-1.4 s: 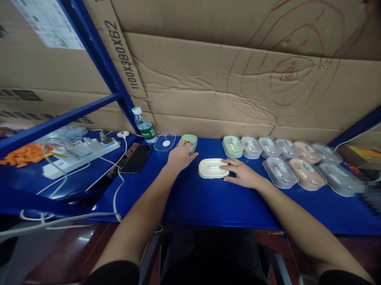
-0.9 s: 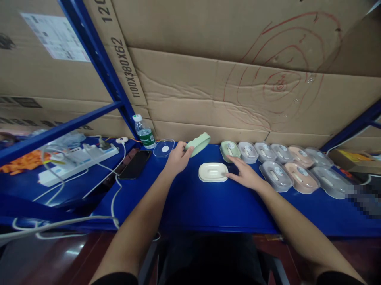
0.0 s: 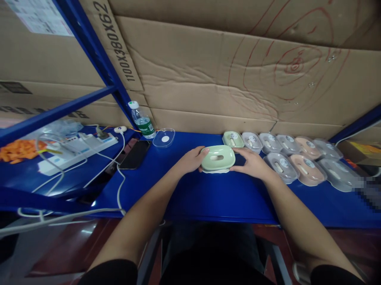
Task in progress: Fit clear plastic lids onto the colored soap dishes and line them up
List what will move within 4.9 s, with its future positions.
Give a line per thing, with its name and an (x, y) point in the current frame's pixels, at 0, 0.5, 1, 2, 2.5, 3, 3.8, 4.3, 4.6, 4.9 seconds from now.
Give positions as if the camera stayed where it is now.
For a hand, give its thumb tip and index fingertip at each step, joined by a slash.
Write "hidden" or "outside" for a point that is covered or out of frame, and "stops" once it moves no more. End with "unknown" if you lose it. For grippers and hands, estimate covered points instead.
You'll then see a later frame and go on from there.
green slotted soap dish: (218, 158) (216, 162) (215, 163) (215, 163) (215, 163) (215, 163) (230, 167) (259, 163) stops
clear plastic lid: (164, 138) (164, 138) (164, 138) (203, 140) (218, 153) (216, 158) (231, 164) (259, 161) stops
left hand: (209, 148)/(210, 152) (209, 155)/(205, 163) (210, 156)/(205, 159) (197, 141)/(195, 136) (204, 142)/(207, 144) (211, 151)/(207, 145) (220, 163)/(220, 164) (216, 168)/(216, 159) (216, 169)/(216, 159) (217, 167)/(213, 153)
right hand: (228, 169)/(227, 148) (228, 172)/(225, 157) (225, 174)/(219, 157) (224, 170)/(229, 141) (225, 166)/(229, 141) (222, 168)/(225, 151) (239, 158)/(230, 145) (222, 173)/(217, 166) (227, 167)/(224, 161) (223, 173)/(220, 166)

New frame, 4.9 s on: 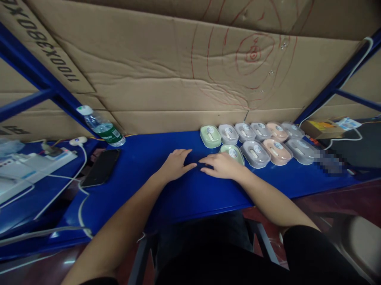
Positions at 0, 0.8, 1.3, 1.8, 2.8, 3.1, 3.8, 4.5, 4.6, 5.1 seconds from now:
green slotted soap dish: (232, 154) (232, 154) (232, 154) (232, 154) (232, 154) (232, 154) (232, 154) (199, 164) stops
clear plastic lid: (232, 153) (232, 153) (232, 153) (232, 153) (232, 153) (232, 153) (232, 153) (199, 160) (198, 161) (197, 158)
left hand: (197, 164)/(192, 150) (187, 166)/(189, 154) (197, 170)/(193, 155) (198, 170)/(196, 155) (198, 171)/(196, 159) (198, 171)/(197, 160) (199, 171)/(197, 157) (203, 176)/(201, 151) (201, 173)/(201, 151) (197, 168)/(198, 148)
right hand: (202, 169)/(199, 163) (190, 188)/(181, 168) (195, 182)/(191, 160) (197, 178)/(193, 163) (198, 175)/(196, 167) (198, 176)/(195, 168) (203, 165)/(201, 156) (209, 171)/(200, 154) (207, 168)/(199, 155) (203, 166)/(199, 148)

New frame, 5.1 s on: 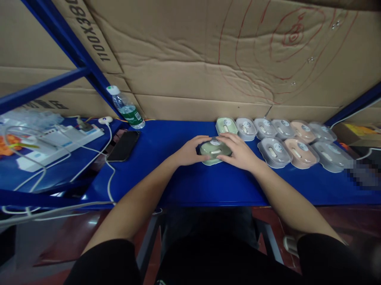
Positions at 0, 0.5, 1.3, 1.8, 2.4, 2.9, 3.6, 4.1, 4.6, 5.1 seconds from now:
white soap dish base: hidden hidden hidden hidden hidden hidden hidden (210, 156) (206, 154) (209, 148)
green slotted soap dish: (214, 153) (212, 154) (211, 154) (211, 151) (210, 151) (210, 151) (213, 144) (211, 145) (193, 133) (185, 134)
clear plastic lid: (214, 146) (192, 139) (166, 129) (174, 137) (162, 130) (152, 124) (152, 127) stops
right hand: (217, 157)/(214, 138) (214, 163)/(211, 142) (222, 162)/(216, 144) (216, 163)/(215, 143) (216, 163)/(216, 145) (217, 164)/(215, 145) (215, 154)/(219, 138) (214, 161)/(215, 135) (218, 163)/(211, 141) (220, 156)/(219, 153)

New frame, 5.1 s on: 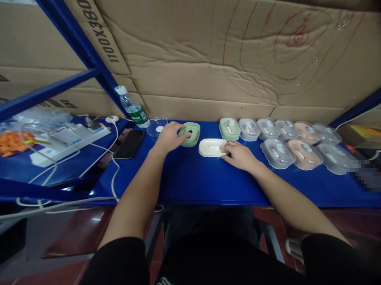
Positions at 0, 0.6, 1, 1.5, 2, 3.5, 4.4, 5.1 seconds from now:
white soap dish base: (213, 148) (212, 148) (204, 150) (208, 148) (193, 127) stops
green slotted soap dish: (189, 134) (187, 128) (200, 130) (181, 126) (177, 125) (174, 127) stops
green slotted soap dish: (229, 129) (229, 129) (229, 129) (229, 129) (229, 129) (218, 144) (215, 144) (218, 135)
clear plastic lid: (230, 127) (230, 127) (230, 127) (230, 127) (230, 127) (217, 139) (154, 124) (153, 127)
left hand: (190, 134)/(186, 129) (188, 135)/(186, 136) (199, 135)/(197, 134) (189, 134)/(187, 133) (185, 133)/(175, 129) (211, 150)/(210, 131) (140, 126)/(140, 124) (208, 144)/(203, 125)
right hand: (223, 156)/(222, 153) (220, 157)/(221, 147) (210, 166)/(209, 154) (214, 160)/(215, 155) (208, 158)/(203, 150) (216, 152)/(216, 138) (215, 156)/(215, 140) (222, 145)/(219, 139)

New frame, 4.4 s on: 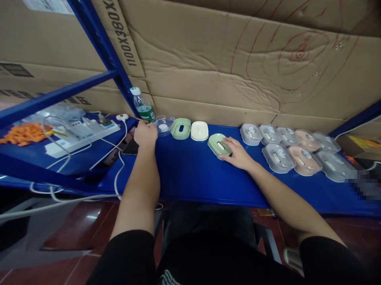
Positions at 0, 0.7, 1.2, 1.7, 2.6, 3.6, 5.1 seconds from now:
green slotted soap dish: (219, 146) (223, 136) (228, 131) (233, 142) (182, 123) stops
white soap dish base: hidden hidden (220, 144) (220, 144) (218, 144) (197, 128) (201, 126)
gray slotted soap dish: (251, 135) (251, 135) (251, 135) (251, 135) (251, 135) (251, 135) (237, 137)
clear plastic lid: (251, 132) (251, 132) (251, 132) (251, 132) (251, 132) (251, 132) (237, 133)
left hand: (149, 125)/(148, 123) (213, 145)/(208, 127) (214, 150)/(210, 123) (217, 153)/(218, 145) (186, 133)/(185, 131) (187, 136)/(180, 122) (201, 140)/(201, 131)
right hand: (218, 157)/(219, 142) (226, 146)/(223, 141) (238, 145)/(231, 138) (259, 134)/(232, 135) (223, 156)/(224, 152) (194, 136)/(201, 123) (233, 141)/(236, 134)

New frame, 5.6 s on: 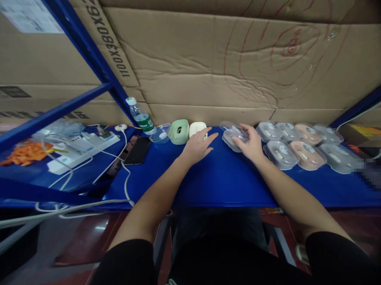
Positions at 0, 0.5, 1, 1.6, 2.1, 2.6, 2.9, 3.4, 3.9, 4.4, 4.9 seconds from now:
gray slotted soap dish: (235, 140) (234, 140) (232, 140) (232, 140) (224, 141) (222, 144) (222, 143) (224, 143) (227, 143) (189, 111) (178, 126)
clear plastic lid: (233, 131) (206, 118) (157, 130) (160, 129) (161, 130) (161, 130) (161, 130) (161, 130) (161, 130) hidden hidden
white soap dish base: hidden hidden hidden hidden hidden hidden (226, 157) (226, 157) (226, 157) (219, 153) (217, 154)
left hand: (211, 149)/(216, 135) (201, 134)/(198, 133) (166, 127)/(162, 127) (169, 130)/(165, 129) (223, 152)/(213, 132) (219, 157)/(213, 133) (221, 156)/(214, 134) (214, 150)/(216, 134) (219, 153)/(219, 136) (190, 129)/(186, 129) (183, 135)/(179, 131)
right hand: (232, 137)/(238, 126) (245, 129)/(242, 124) (233, 143)/(236, 135) (231, 147)/(234, 135) (226, 148)/(227, 137) (221, 152)/(223, 143) (221, 154)/(223, 145) (225, 146)/(227, 143) (241, 131)/(237, 139) (221, 152)/(222, 139) (220, 159)/(218, 148)

